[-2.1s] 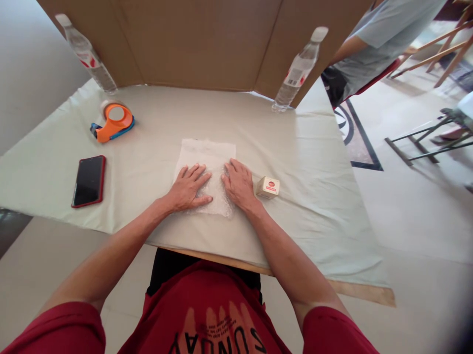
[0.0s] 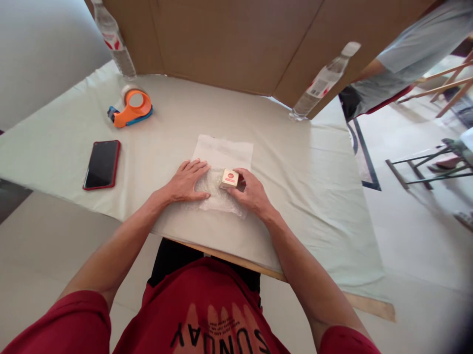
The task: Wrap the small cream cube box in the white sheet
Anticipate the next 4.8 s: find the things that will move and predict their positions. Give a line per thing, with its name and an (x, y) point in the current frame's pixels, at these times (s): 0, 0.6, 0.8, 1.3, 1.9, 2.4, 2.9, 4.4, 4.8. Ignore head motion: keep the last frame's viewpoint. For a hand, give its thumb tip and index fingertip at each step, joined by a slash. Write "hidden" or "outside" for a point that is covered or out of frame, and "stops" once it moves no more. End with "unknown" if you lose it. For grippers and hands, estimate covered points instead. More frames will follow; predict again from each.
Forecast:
small cream cube box with red logo: (229, 180) (219, 178) (219, 177) (218, 177) (217, 176) (219, 176) (221, 176) (221, 184) hidden
white translucent wrapping sheet: (220, 175) (220, 175) (220, 175) (217, 184) (219, 175) (221, 170) (223, 165) stops
left hand: (208, 194)/(210, 168) (208, 197)/(211, 167) (207, 197)/(209, 166) (204, 194)/(204, 165) (198, 202)/(206, 197) (210, 190)/(212, 191) (213, 182)/(214, 183) (223, 176)/(216, 177) (214, 175)/(212, 171)
right hand: (228, 188)/(231, 172) (220, 186)/(220, 170) (220, 186)/(220, 170) (222, 190)/(222, 167) (220, 188)/(220, 169) (223, 185)/(221, 172) (230, 182)/(224, 170) (235, 178)/(228, 179) (224, 185)/(218, 184)

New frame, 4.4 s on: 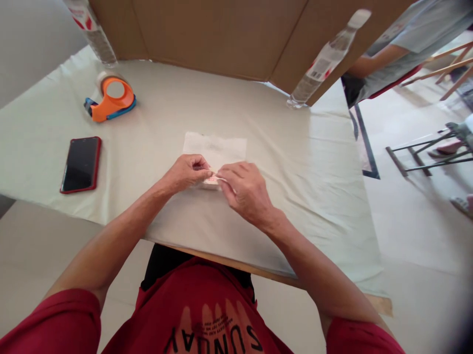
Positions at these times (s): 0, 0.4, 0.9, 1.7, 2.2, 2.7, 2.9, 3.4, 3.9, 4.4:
white translucent wrapping sheet: (214, 161) (214, 162) (212, 162) (213, 162) (216, 162) (221, 161) (224, 160) (227, 162) (226, 167) (226, 167)
left hand: (213, 173)/(207, 174) (203, 172)/(202, 167) (186, 170)/(184, 167) (194, 173)/(187, 176) (199, 177)/(192, 175) (203, 170)/(200, 167) (205, 171)/(203, 168) (209, 176)/(213, 176) stops
right hand: (226, 175)/(219, 176) (215, 182)/(209, 182) (210, 181)/(206, 177) (213, 179)/(208, 178) (213, 179)/(207, 177) (214, 180)/(206, 177) (211, 183)/(207, 171) (221, 186)/(213, 178) (246, 180)/(248, 173) (243, 173)/(252, 163)

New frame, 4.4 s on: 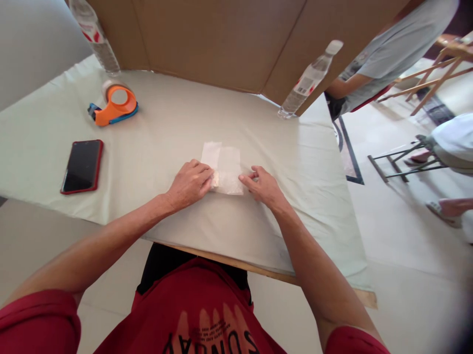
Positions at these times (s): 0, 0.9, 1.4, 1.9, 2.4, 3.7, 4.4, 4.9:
white translucent wrapping sheet: (222, 170) (220, 169) (221, 171) (216, 166) stops
left hand: (209, 177)/(212, 178) (208, 177)/(211, 176) (207, 179)/(207, 181) (209, 178)/(209, 186) (207, 182)/(215, 166) (210, 180)/(216, 173) stops
right hand: (238, 175)/(247, 167) (230, 177)/(237, 181) (225, 178)/(231, 182) (216, 173)/(216, 177) (212, 185)/(209, 178) (221, 160)/(215, 156) (224, 156)/(228, 149) (217, 151)/(223, 154)

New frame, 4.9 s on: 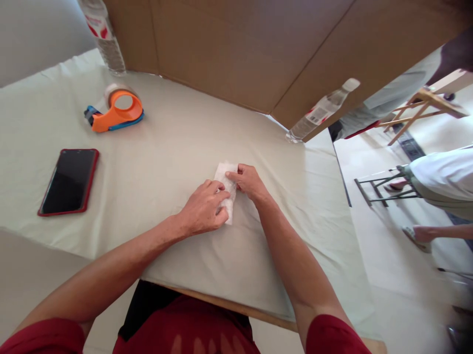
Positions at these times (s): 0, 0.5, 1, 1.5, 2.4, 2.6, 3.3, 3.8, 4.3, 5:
white translucent wrapping sheet: (225, 192) (226, 188) (226, 189) (225, 198) (219, 210) (223, 204) (220, 202) (221, 198) (221, 200) (221, 205)
left hand: (220, 207)/(229, 200) (221, 206)/(228, 202) (218, 202)/(215, 196) (222, 202)/(219, 192) (220, 213)/(227, 201) (221, 210)/(225, 195) (220, 206)/(216, 182) (223, 206)/(214, 190) (224, 210)/(217, 196) (221, 219)/(218, 205)
right hand: (226, 173)/(232, 176) (231, 170)/(236, 176) (231, 168)/(235, 174) (227, 199)/(225, 200) (220, 215)/(216, 213) (221, 212)/(221, 198) (216, 214)/(223, 180) (222, 203)/(232, 177) (222, 206)/(226, 193) (221, 215)/(218, 199)

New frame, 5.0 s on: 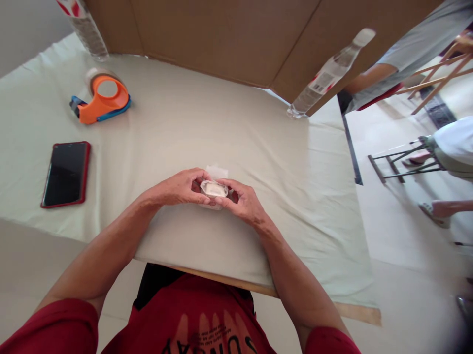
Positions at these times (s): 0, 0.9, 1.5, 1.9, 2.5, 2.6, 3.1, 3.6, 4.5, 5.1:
left hand: (214, 201)/(213, 188) (213, 202)/(214, 190) (215, 198)/(216, 184) (217, 191)/(210, 157) (219, 187)/(211, 157) (219, 188)/(212, 158) (218, 188)/(216, 166) (218, 188)/(218, 182) (216, 179)/(214, 179) (216, 180)/(212, 179)
right hand: (215, 198)/(213, 183) (226, 175)/(225, 161) (218, 173)/(221, 179) (216, 190)/(216, 162) (219, 181)/(220, 159) (222, 174)/(221, 160) (217, 167)/(219, 176) (217, 176)/(217, 181) (215, 190)/(213, 177) (214, 193)/(213, 171)

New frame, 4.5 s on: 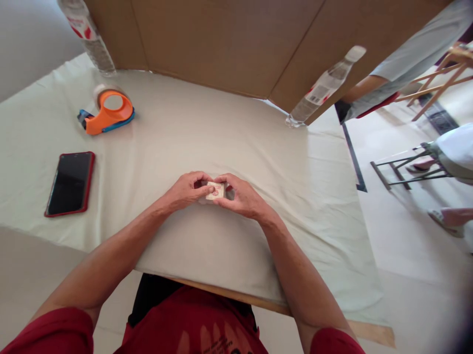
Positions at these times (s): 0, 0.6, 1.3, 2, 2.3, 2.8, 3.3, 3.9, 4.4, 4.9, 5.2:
small cream cube box with red logo: (216, 192) (215, 193) (215, 192) (214, 188) (213, 188) (213, 188) (215, 192) (217, 196) (218, 199) (210, 212) (210, 212)
left hand: (215, 189)/(214, 187) (215, 189)/(212, 187) (206, 181)/(206, 173) (209, 189)/(211, 171) (209, 189)/(211, 170) (205, 187)/(206, 168) (214, 193)/(211, 169) (215, 199)/(219, 170) (219, 207)/(220, 167) (216, 193)/(210, 193) (211, 186)/(215, 183)
right hand: (215, 199)/(213, 186) (214, 202)/(212, 180) (214, 207)/(214, 172) (214, 199)/(211, 178) (213, 198)/(213, 172) (225, 181)/(222, 179) (215, 183)/(213, 182) (222, 174)/(222, 181) (234, 162)/(232, 169) (242, 156)/(238, 164) (251, 154)/(248, 159)

